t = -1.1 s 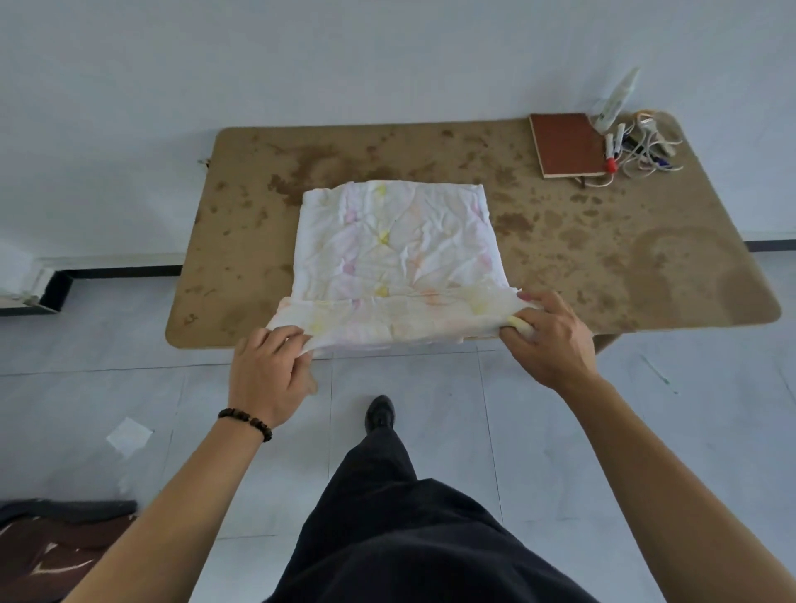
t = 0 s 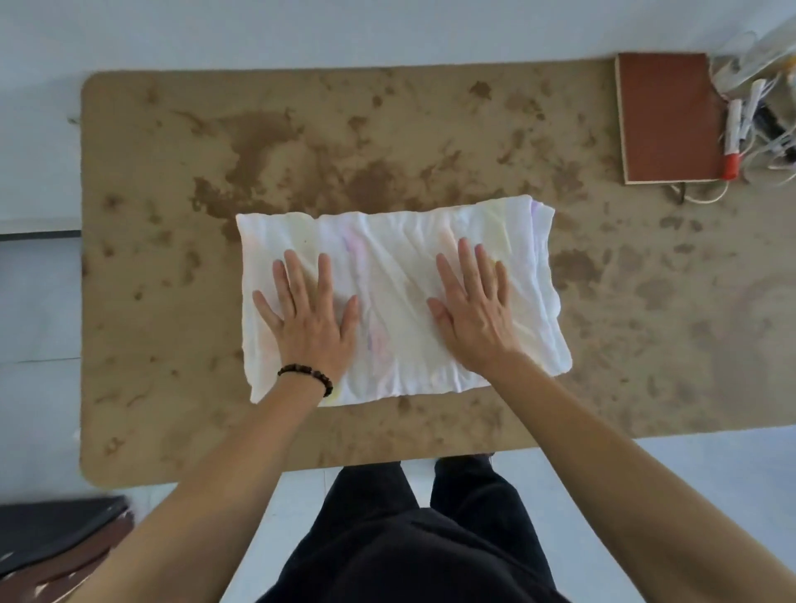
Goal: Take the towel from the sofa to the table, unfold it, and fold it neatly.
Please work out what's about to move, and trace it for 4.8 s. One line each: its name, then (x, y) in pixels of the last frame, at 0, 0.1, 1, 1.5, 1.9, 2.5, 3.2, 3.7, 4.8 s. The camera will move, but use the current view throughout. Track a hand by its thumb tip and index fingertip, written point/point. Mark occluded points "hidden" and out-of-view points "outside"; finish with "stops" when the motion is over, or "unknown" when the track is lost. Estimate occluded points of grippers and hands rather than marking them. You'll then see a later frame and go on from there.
white towel with pastel pattern: (400, 302) (403, 295) (403, 295) (403, 295) (413, 296) (411, 296) (317, 338) (317, 314) (314, 311)
left hand: (349, 297)/(318, 257) (343, 290)/(311, 252) (347, 241)/(308, 212) (326, 326)/(290, 299) (564, 378)/(537, 331) (516, 324)/(509, 320) (277, 408)/(288, 398) (317, 297)/(303, 254) (268, 319)/(221, 308)
right hand: (433, 299)/(441, 256) (444, 285)/(450, 241) (487, 349)/(503, 292) (471, 226)/(481, 188) (532, 212)/(551, 220) (523, 207)/(521, 204) (202, 261)/(224, 245) (346, 350)/(355, 296) (350, 309)/(414, 269)

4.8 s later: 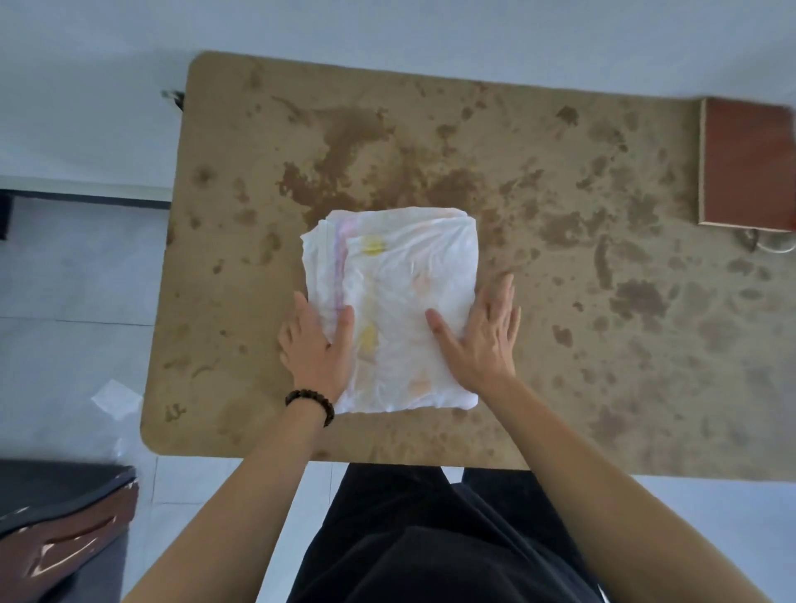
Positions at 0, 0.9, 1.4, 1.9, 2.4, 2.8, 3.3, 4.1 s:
white towel with pastel pattern: (393, 308) (558, 431) outside hidden outside outside outside outside
left hand: (349, 310)/(299, 294) (435, 389)/(489, 375) outside unknown
right hand: (430, 311)/(489, 281) (619, 437)/(623, 343) outside unknown

